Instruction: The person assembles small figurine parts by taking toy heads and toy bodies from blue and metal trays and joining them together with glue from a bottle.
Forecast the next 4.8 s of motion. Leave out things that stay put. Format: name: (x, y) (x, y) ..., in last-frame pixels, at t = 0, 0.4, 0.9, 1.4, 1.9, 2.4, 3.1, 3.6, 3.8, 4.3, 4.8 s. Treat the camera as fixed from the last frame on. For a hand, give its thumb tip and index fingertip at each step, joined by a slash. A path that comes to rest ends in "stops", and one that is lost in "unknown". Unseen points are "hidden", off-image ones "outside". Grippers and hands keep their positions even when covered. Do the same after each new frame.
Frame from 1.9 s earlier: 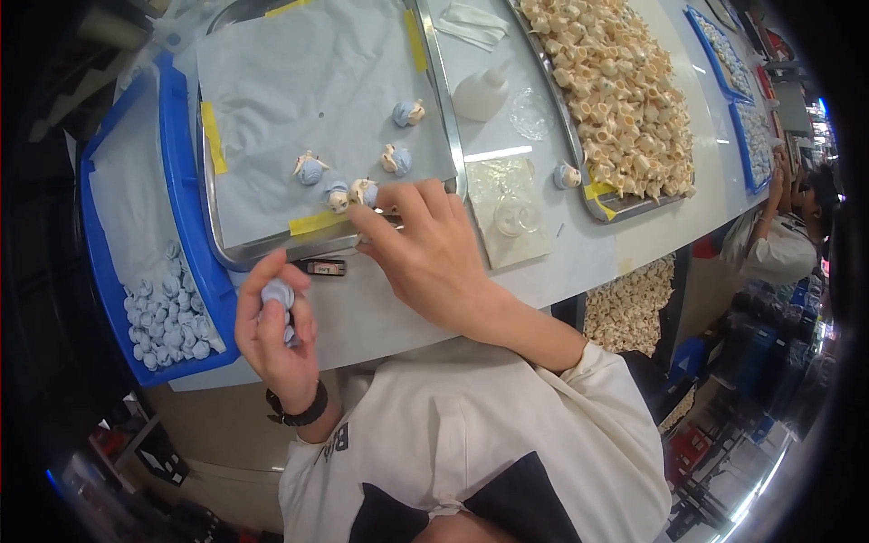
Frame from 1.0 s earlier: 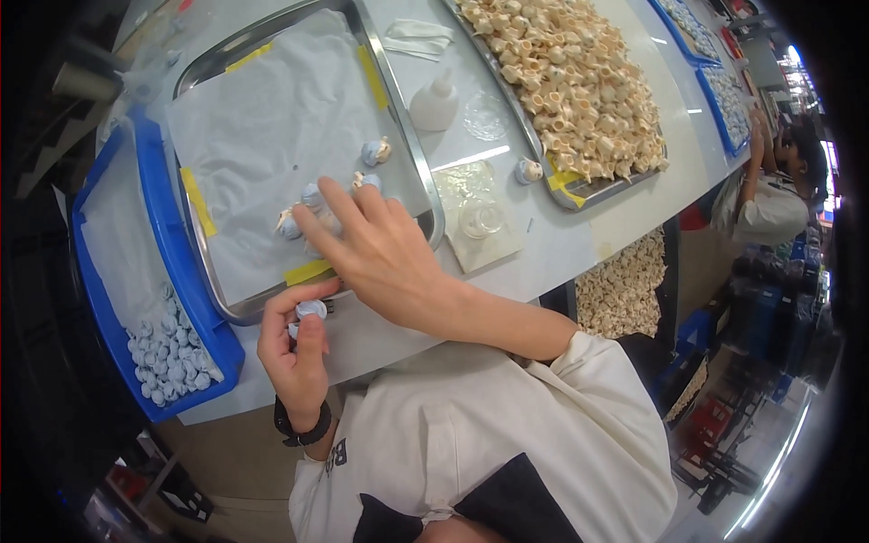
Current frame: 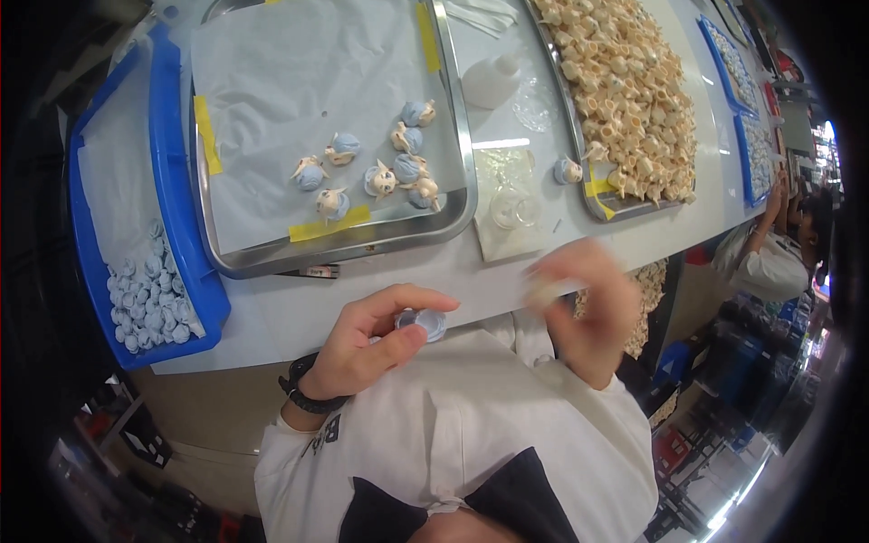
cream elf figurine head: (543, 292) (431, 315) (456, 320) (576, 244) (542, 216) (541, 217) (504, 300) (454, 312) (437, 302) (409, 247) (383, 194)
light blue figurine hair piece: (429, 324) (406, 314) (422, 315) (439, 313) (429, 312) (428, 305) (447, 308) (438, 313) (422, 300) (387, 260) (356, 224)
light blue figurine hair piece: (406, 320) (404, 320) (403, 319) (412, 309) (395, 306) (390, 305) (393, 307) (392, 314) (377, 307) (265, 300) (357, 329)
light blue figurine hair piece: (354, 323) (377, 335) (381, 340) (381, 337) (374, 330) (377, 330) (381, 330) (380, 332) (369, 329) (280, 330) (349, 354)
left hand: (421, 334)/(445, 308) (434, 336)/(434, 296) (432, 338)/(446, 288) (422, 337)/(442, 272) (423, 337)/(433, 287) (406, 317)/(418, 273) (443, 334)/(433, 288) (439, 336)/(429, 294) (422, 321)/(413, 287) (276, 292)/(282, 252) (317, 320)/(374, 319)
right hand: (547, 279)/(563, 242) (461, 329)/(443, 294) (452, 350)/(463, 306) (547, 270)/(585, 231) (522, 229)/(553, 202) (523, 230)/(555, 206) (491, 339)/(515, 270) (447, 353)/(459, 292) (430, 336)/(439, 276) (389, 260)/(381, 213) (602, 157)/(613, 143)

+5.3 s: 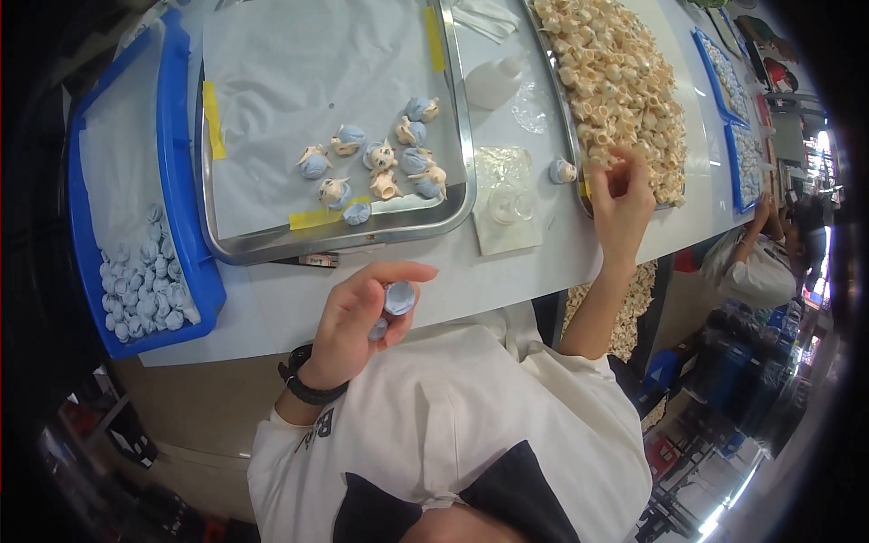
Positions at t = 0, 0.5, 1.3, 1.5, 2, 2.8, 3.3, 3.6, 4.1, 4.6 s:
cream elf figurine head: (384, 186) (384, 186) (384, 186) (384, 186) (384, 186) (384, 186) (384, 186) (384, 186) (380, 185) (362, 176)
cream elf figurine head: (606, 166) (472, 310) (536, 206) (532, 204) (539, 211) (452, 308) (403, 264) (395, 212) (387, 212) (387, 212)
light blue figurine hair piece: (399, 297) (442, 327) (434, 290) (434, 300) (432, 287) (439, 302) (395, 264) (382, 206) (358, 204) (358, 204)
light blue figurine hair piece: (377, 327) (380, 323) (385, 318) (380, 321) (377, 313) (385, 318) (345, 325) (316, 331) (308, 281) (305, 244)
left hand: (368, 281)/(426, 275) (423, 310)/(451, 309) (424, 319)/(448, 276) (426, 325)/(440, 267) (424, 313)/(426, 270) (432, 309)/(444, 291) (229, 347)/(228, 320) (290, 303)/(319, 304) (363, 228)/(335, 220) (345, 229)/(325, 206)
right hand: (602, 166)/(610, 160) (479, 321)/(479, 293) (542, 223)/(550, 195) (537, 221)/(543, 195) (541, 231)/(555, 205) (452, 333)/(456, 285) (399, 297)/(414, 247) (396, 243)/(404, 196) (404, 178)/(407, 172) (386, 173)/(387, 164)

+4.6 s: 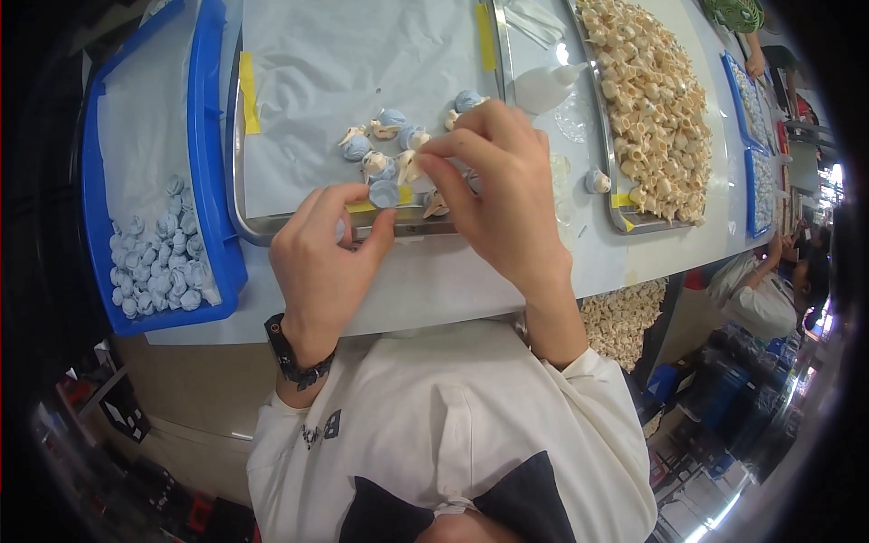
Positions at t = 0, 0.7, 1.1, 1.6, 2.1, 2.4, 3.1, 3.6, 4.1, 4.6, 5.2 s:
cream elf figurine head: (409, 167) (468, 250) (470, 265) (468, 292) (465, 320) (466, 324) (453, 339) (447, 268) (450, 200) stops
cream elf figurine head: hidden hidden hidden hidden hidden hidden hidden hidden hidden (644, 202) (473, 330)
light blue figurine hair piece: (384, 193) (433, 268) (446, 278) (449, 293) (457, 332) (462, 337) (450, 344) (447, 276) (450, 194) stops
light blue figurine hair piece: (339, 231) (385, 286) (394, 295) (400, 313) (413, 310) (409, 322) (403, 340) (367, 278) (372, 367) (461, 329) (449, 298)
left hand: (382, 219)/(365, 194) (443, 294)/(409, 254) (456, 304)/(418, 262) (463, 319)/(414, 279) (472, 355)/(427, 264) (466, 348)/(448, 270) (446, 350)/(438, 293) (395, 292)/(368, 228) (354, 389)/(408, 316) (453, 353)/(471, 311) (459, 336)/(472, 305)
right hand: (434, 166)/(435, 157) (471, 262)/(501, 250) (466, 279)/(504, 273) (462, 324)/(482, 265) (474, 367)/(466, 296) (471, 362)/(456, 292) (446, 353)/(446, 304) (447, 280)/(450, 237) (583, 247)/(591, 211) (635, 201)/(650, 196) (472, 340)/(494, 305)

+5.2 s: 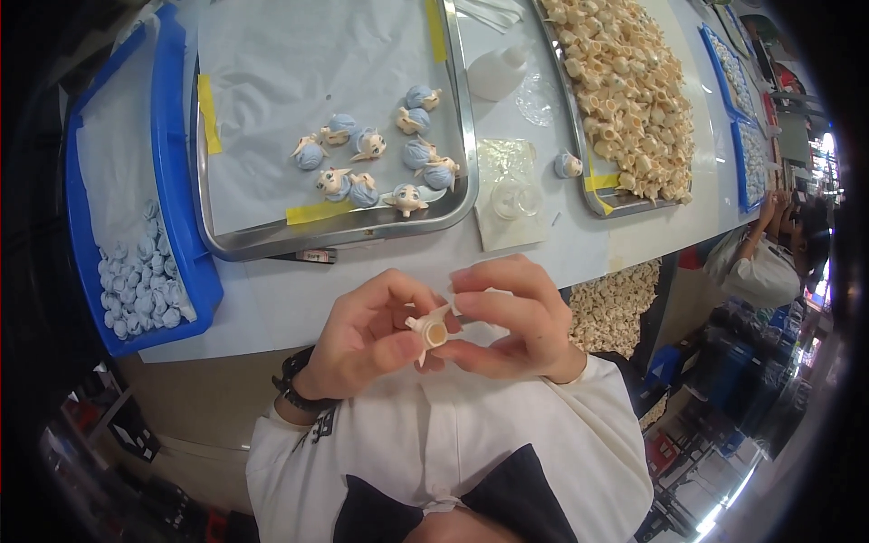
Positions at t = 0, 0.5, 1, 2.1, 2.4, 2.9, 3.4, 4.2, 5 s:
cream elf figurine head: (406, 200) (406, 200) (406, 200) (406, 200) (406, 200) (406, 200) (406, 200) (406, 200) (404, 167)
cream elf figurine head: (433, 331) (504, 305) (563, 248) (539, 207) (540, 211) (504, 301) (464, 301) (418, 304) (386, 206)
light blue figurine hair piece: (405, 193) (405, 193) (405, 193) (405, 193) (405, 193) (405, 193) (405, 193) (405, 193) (405, 171)
light blue figurine hair piece: (409, 299) (402, 278) (402, 287) (421, 280) (432, 284) (445, 294) (444, 301) (405, 309) (398, 243)
left hand: (417, 338)/(434, 305) (396, 286)/(433, 244) (404, 308)/(433, 246) (413, 304)/(413, 246) (415, 308)/(420, 254) (427, 311)/(438, 263) (421, 306)/(429, 265) (384, 291)/(404, 300) (158, 203)/(156, 192)
right hand: (436, 341)/(449, 305) (473, 334)/(503, 289) (557, 267)/(570, 229) (548, 222)/(547, 198) (543, 227)/(552, 200) (505, 296)/(516, 265) (477, 314)/(469, 282) (401, 335)/(416, 276) (410, 213)/(399, 181)

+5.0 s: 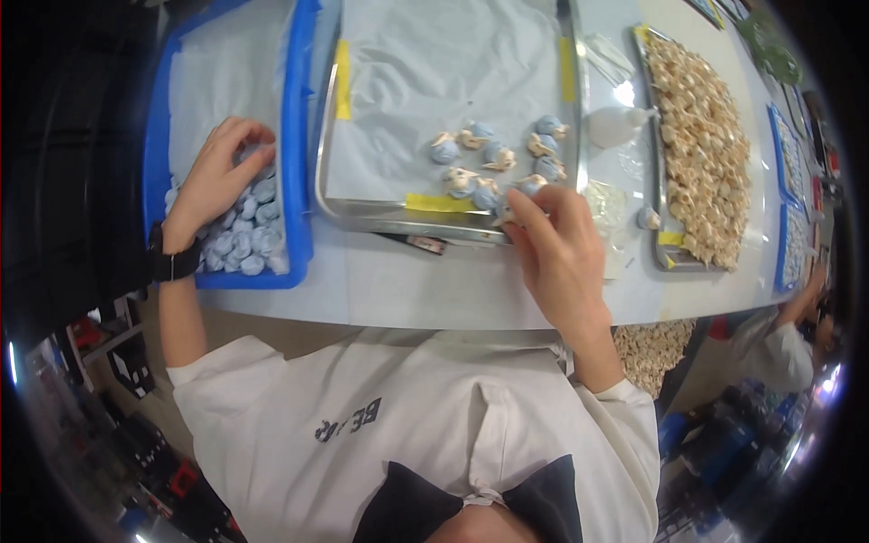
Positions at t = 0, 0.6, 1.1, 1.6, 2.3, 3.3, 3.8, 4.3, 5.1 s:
cream elf figurine head: hidden hidden hidden (694, 228) (691, 263) (558, 349) (587, 345) (546, 347) (546, 353)
light blue figurine hair piece: (508, 250) (511, 206) stops
bunch of light blue hair pieces: hidden hidden hidden (236, 168) (172, 169) (480, 354) (479, 364) (500, 299) (492, 306)
left hand: (264, 148)/(262, 138) (269, 177)/(273, 152) (277, 194)/(276, 159) (252, 172)/(254, 151) (156, 134)/(168, 117) (496, 332)/(522, 333) (475, 370)/(513, 364) (483, 257)/(520, 272) (516, 323)/(518, 288)
right hand: (521, 226)/(522, 196) (526, 318)/(530, 277) (685, 232)/(694, 224) (687, 231)/(702, 225) (695, 262)/(705, 248) (539, 372)/(553, 334) (571, 375)/(589, 330) (538, 380)/(544, 333) (548, 376)/(545, 335)

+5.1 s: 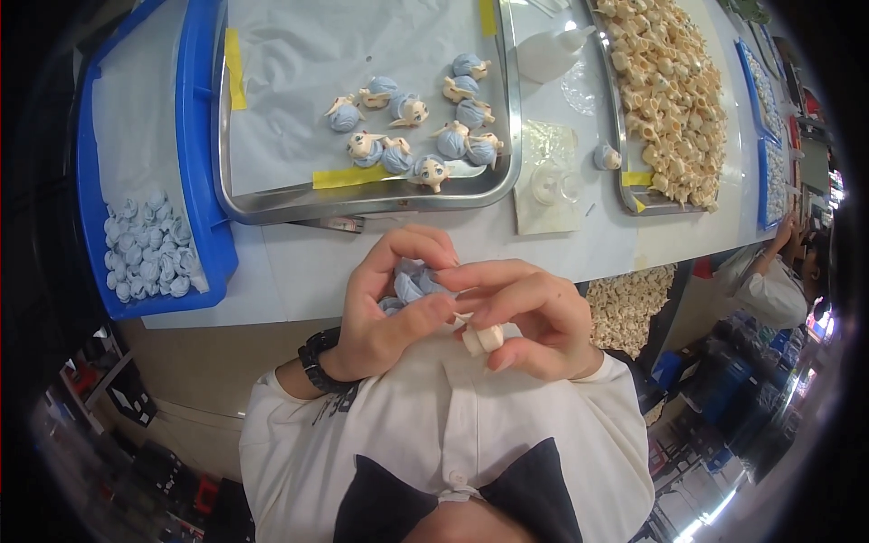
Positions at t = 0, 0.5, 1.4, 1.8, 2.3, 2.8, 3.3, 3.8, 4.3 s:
cream elf figurine head: (482, 338) (517, 342) (504, 366) (508, 363) (607, 227) (576, 190) (577, 197) (530, 325) (460, 324)
bunch of light blue hair pieces: (414, 288) (429, 298) (433, 324) (435, 320) (423, 302) (405, 292) (394, 291) (440, 327) (404, 320)
left hand: (445, 303)/(443, 261) (407, 267)/(445, 266) (439, 333)/(466, 308) (434, 337)/(473, 295) (434, 338)/(444, 279) (417, 325)/(420, 261) (404, 324)/(402, 259) (468, 340)/(463, 297) (430, 346)/(428, 290)
right hand: (488, 364)/(478, 317) (527, 381)/(506, 328) (512, 396)/(494, 362) (519, 392)/(503, 355) (584, 250)/(621, 212) (566, 205)/(589, 184) (558, 210)/(590, 192) (501, 379)/(547, 303) (436, 349)/(468, 283)

